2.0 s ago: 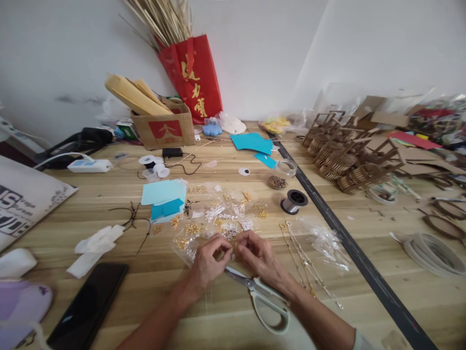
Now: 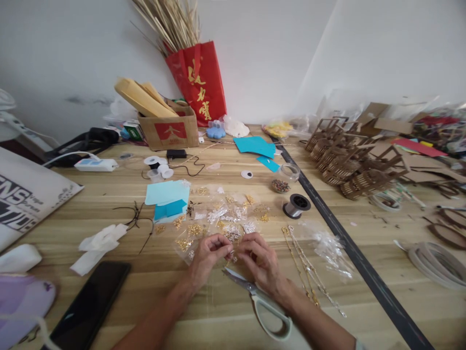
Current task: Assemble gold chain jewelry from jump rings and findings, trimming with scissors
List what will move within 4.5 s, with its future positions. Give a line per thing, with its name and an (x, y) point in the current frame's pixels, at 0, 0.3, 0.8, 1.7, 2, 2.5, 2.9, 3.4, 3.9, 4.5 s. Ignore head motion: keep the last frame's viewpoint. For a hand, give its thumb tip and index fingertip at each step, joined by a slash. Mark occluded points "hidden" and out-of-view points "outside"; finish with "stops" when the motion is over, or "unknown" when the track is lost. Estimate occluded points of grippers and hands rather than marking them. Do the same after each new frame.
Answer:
left hand: (234, 247)/(231, 250) (235, 249)/(232, 251) (237, 252)/(235, 254) (234, 251)/(238, 258) (234, 253)/(239, 258) (236, 256)/(239, 262) (236, 254)/(239, 262) (237, 257)/(245, 256) (237, 256)/(243, 259) (236, 254)/(239, 261)
right hand: (241, 254)/(235, 254) (239, 254)/(234, 257) (239, 253)/(237, 258) (238, 251)/(240, 255) (239, 251)/(240, 256) (240, 255)/(244, 261) stops

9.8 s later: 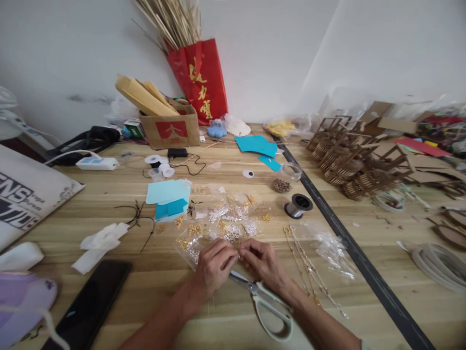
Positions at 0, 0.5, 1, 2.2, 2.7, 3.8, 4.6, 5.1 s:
right hand: (239, 251)/(241, 260) (240, 253)/(235, 260) (238, 257)/(233, 258) (240, 252)/(240, 256) (240, 250)/(240, 255) (245, 244)/(246, 251) (242, 245)/(243, 252) (246, 247)/(247, 251)

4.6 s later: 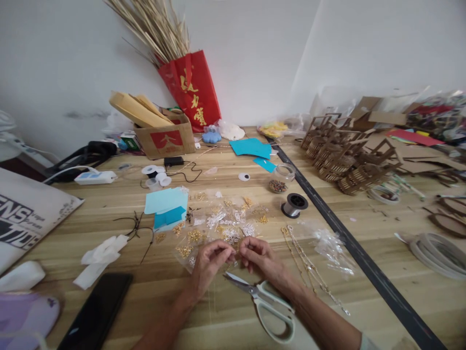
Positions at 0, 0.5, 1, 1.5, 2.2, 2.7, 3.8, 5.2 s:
left hand: (233, 250)/(235, 256) (235, 253)/(234, 259) (234, 256)/(234, 264) (234, 258)/(235, 265) (233, 248)/(230, 254) (233, 251)/(232, 255) (236, 259)/(237, 266) (234, 256)/(233, 261)
right hand: (239, 249)/(241, 255) (242, 251)/(244, 255) (237, 255)/(239, 252) (237, 257)/(237, 262) (246, 244)/(244, 236) (234, 259)/(233, 261) (240, 256)/(235, 262) (240, 256)/(234, 261)

